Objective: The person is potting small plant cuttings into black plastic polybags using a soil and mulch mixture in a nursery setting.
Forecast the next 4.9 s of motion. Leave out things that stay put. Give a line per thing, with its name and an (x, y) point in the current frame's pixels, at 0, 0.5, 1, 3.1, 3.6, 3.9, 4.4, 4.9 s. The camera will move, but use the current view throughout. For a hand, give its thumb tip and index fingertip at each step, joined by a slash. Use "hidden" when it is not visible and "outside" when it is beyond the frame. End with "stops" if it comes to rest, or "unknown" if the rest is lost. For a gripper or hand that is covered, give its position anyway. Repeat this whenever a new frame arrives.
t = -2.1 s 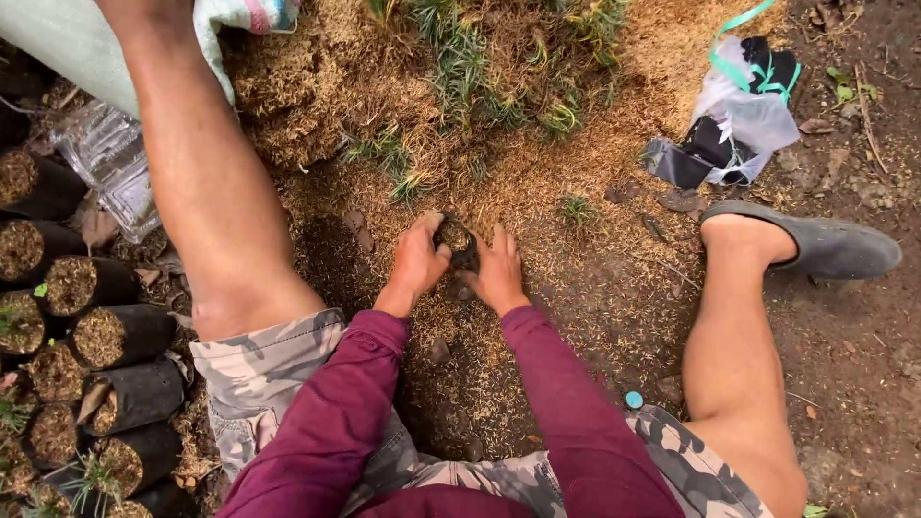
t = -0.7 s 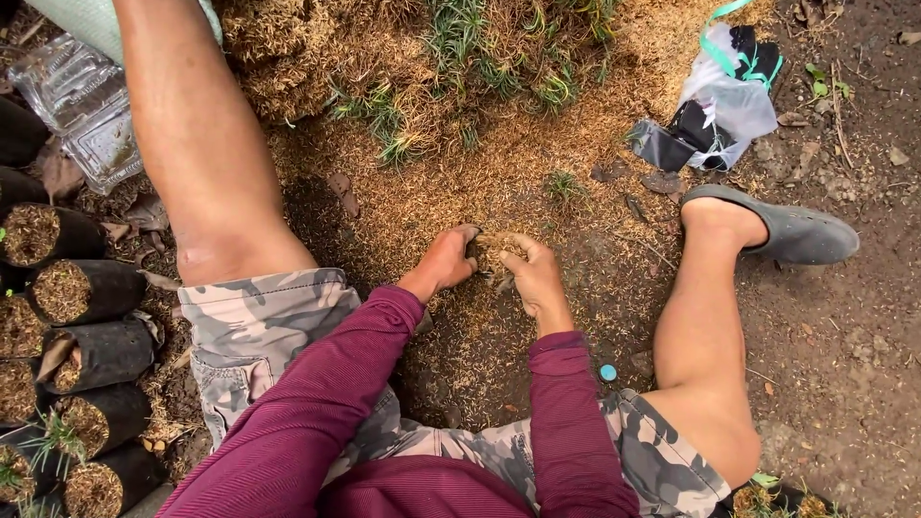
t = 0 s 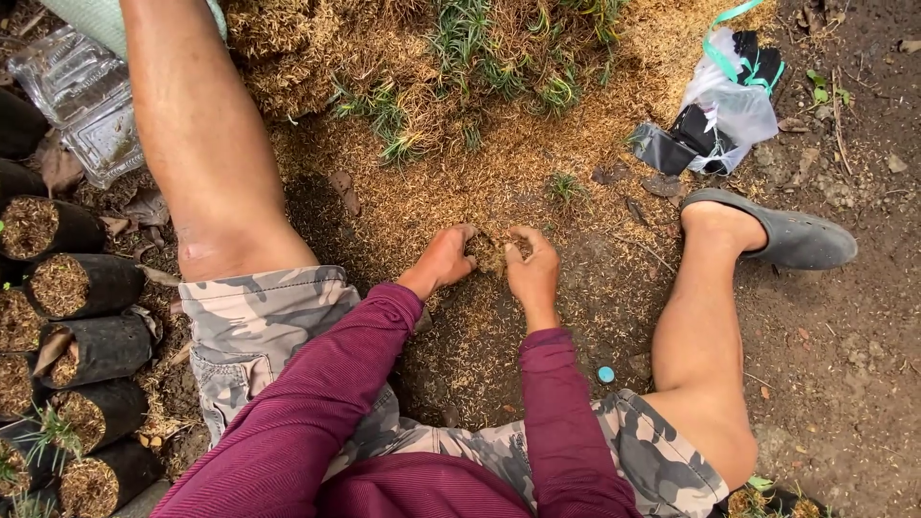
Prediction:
small black polybag: (484, 252) (477, 238) (475, 249) (529, 242) (529, 242) (529, 242) (529, 242) (520, 237)
green plant cutting: (563, 189) (563, 189) (563, 191) (644, 262) (655, 269) (632, 271) (643, 253) (653, 254)
right hand: (508, 250)/(510, 230) (483, 243)/(490, 231) (557, 213)/(570, 202) (587, 288)/(608, 270) (593, 287)/(613, 269) (576, 293)/(589, 275) (602, 254)/(621, 253) (616, 257)/(636, 266)

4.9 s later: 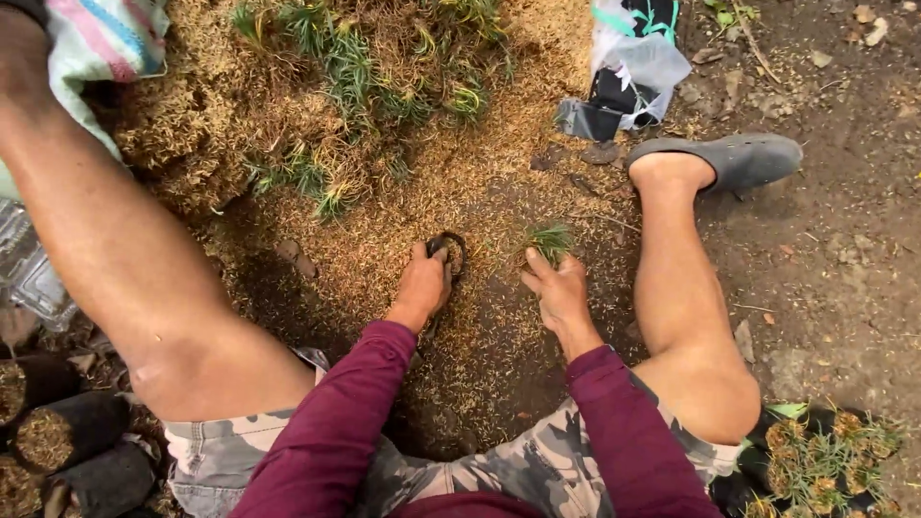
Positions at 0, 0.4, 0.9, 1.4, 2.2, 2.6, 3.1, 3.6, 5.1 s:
small black polybag: (448, 253) (442, 253) (434, 255) (426, 252) (427, 258) (425, 260) (428, 261) (423, 260) (431, 264)
green plant cutting: (547, 240) (501, 238) (466, 242) (457, 253) (454, 257) (438, 256) (441, 263) (432, 262) (432, 270)
left hand: (447, 266)/(443, 258) (430, 273)/(436, 255) (430, 268)/(425, 241) (416, 274)/(411, 238) (424, 284)/(436, 286) (413, 273)/(421, 269) (419, 276)/(427, 270) (415, 274)/(420, 256) (423, 256)/(418, 255)
right hand: (527, 249)/(556, 249) (482, 251)/(498, 241) (456, 256)/(465, 252) (439, 266)/(461, 239) (447, 262)/(451, 248) (446, 271)/(442, 249) (450, 267)/(441, 262) (442, 281)/(439, 271) (427, 321)/(448, 275)

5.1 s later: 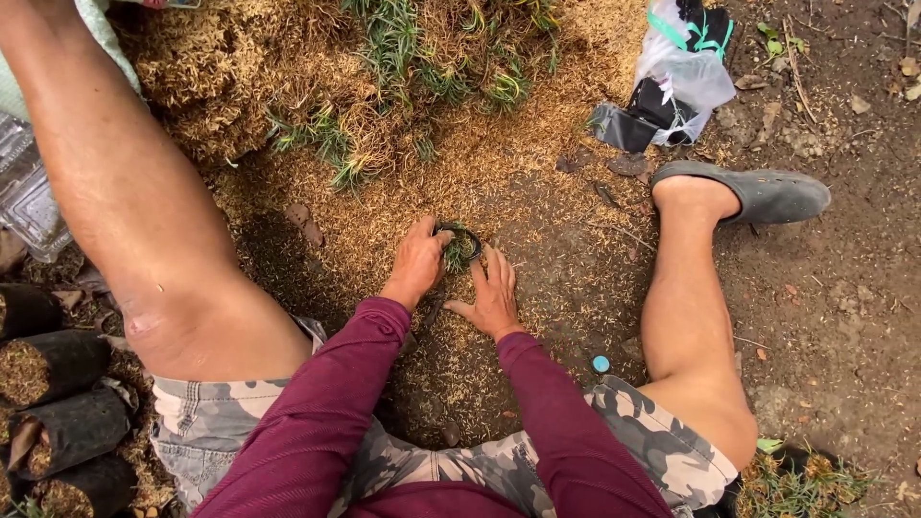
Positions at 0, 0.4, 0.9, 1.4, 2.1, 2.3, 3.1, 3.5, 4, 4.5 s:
small black polybag: (458, 246) (460, 250) (465, 250) (465, 243) (465, 256) (466, 253) (468, 245) (474, 257) (471, 254) (466, 252)
green plant cutting: (456, 252) (461, 255) (463, 260) (465, 246) (465, 265) (467, 264) (468, 244) (477, 260) (475, 257) (469, 251)
left hand: (449, 236)/(444, 234) (452, 250)/(448, 249) (456, 250)/(451, 251) (459, 250)/(453, 248) (453, 248)/(457, 238) (456, 254)/(469, 242) (459, 253)/(456, 231) (466, 267)/(463, 242) (458, 268)/(469, 249) (459, 260)/(465, 251)
right hand: (443, 302)/(470, 260) (500, 240)/(501, 231) (493, 237)/(489, 230) (478, 248)/(478, 232) (481, 252)/(481, 236) (485, 252)/(485, 242) (478, 254)/(493, 236) (492, 255)/(479, 231) (492, 262)/(476, 237) (485, 245)/(476, 227)

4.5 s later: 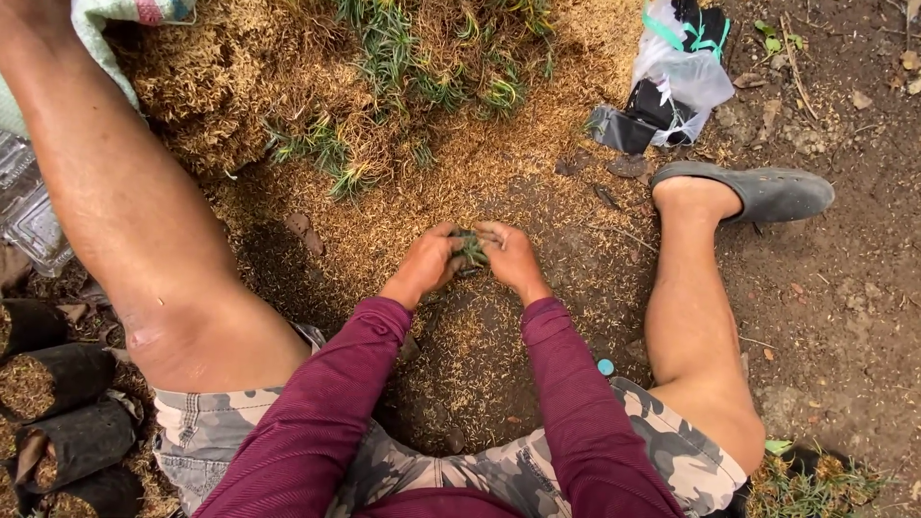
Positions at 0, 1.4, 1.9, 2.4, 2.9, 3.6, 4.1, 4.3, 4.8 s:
small black polybag: (468, 252) (458, 233) (456, 231) (458, 231) (457, 230) (448, 233) stops
green plant cutting: (471, 250) (461, 245) (460, 244) (461, 245) (456, 235) (450, 225) stops
flat gray stone: hidden hidden hidden hidden hidden hidden (434, 291) (495, 272) (572, 238)
left hand: (461, 260)/(466, 250) (454, 239)/(448, 200) (454, 239)/(449, 199) (452, 239)/(448, 202) (445, 236)/(445, 217) (378, 243)/(348, 246) (388, 242)/(374, 234) (377, 238)/(358, 233) (407, 244)/(372, 250)
right hand: (487, 245)/(477, 226) (542, 200)/(527, 197) (528, 184)/(510, 202) (482, 239)/(465, 220) (483, 215)/(482, 206) (430, 291)/(439, 261) (435, 317)/(431, 300) (496, 273)/(515, 270) (412, 306)/(420, 259)

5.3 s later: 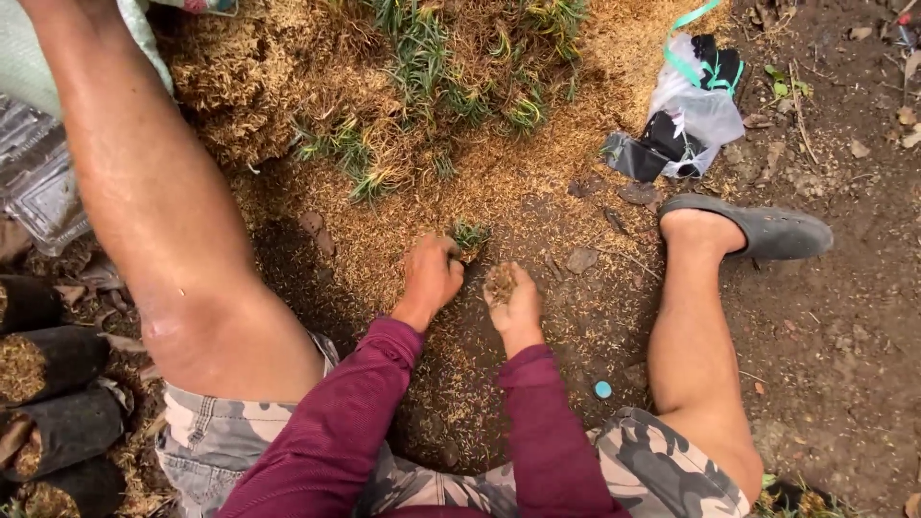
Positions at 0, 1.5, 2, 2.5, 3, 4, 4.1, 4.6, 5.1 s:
left hand: (454, 264)/(456, 251) (475, 242)/(476, 228) (470, 244)/(471, 228) (457, 258)/(445, 229) (461, 258)/(454, 238) (449, 271)/(451, 270) (454, 265)/(448, 264) (470, 232)/(474, 227) (472, 241)/(475, 238)
right hand: (518, 264)/(507, 267) (514, 249)/(513, 237) (502, 251)/(505, 225) (488, 255)/(485, 242) (478, 257)/(489, 241) (475, 263)/(477, 256) (477, 268)/(477, 255) (481, 274)/(474, 271) (492, 257)/(493, 241)

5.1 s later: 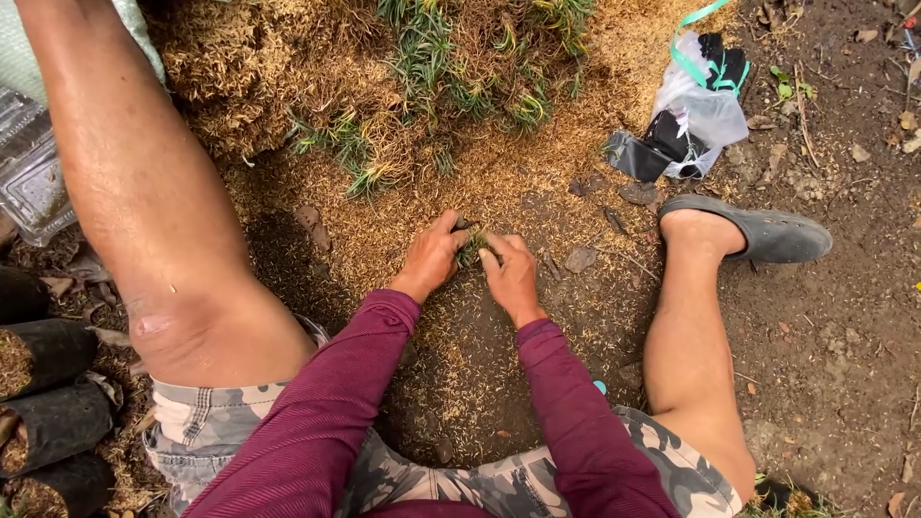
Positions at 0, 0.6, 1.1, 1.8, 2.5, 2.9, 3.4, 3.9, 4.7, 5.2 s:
left hand: (464, 238)/(467, 235) (457, 257)/(469, 246) (468, 277)/(486, 212) (476, 263)/(476, 263) (476, 269)/(475, 269) (472, 276)/(485, 258) (469, 267)/(478, 256) (445, 236)/(444, 231) (450, 261)/(454, 234) (447, 252)/(453, 233)
right hand: (485, 255)/(486, 238) (498, 273)/(515, 258) (399, 310)/(414, 285) (522, 252)/(525, 241) (487, 230)/(487, 201) (416, 277)/(416, 262) outside/(323, 428) (589, 359)/(578, 348) (495, 265)/(503, 229) (474, 254)/(468, 238)

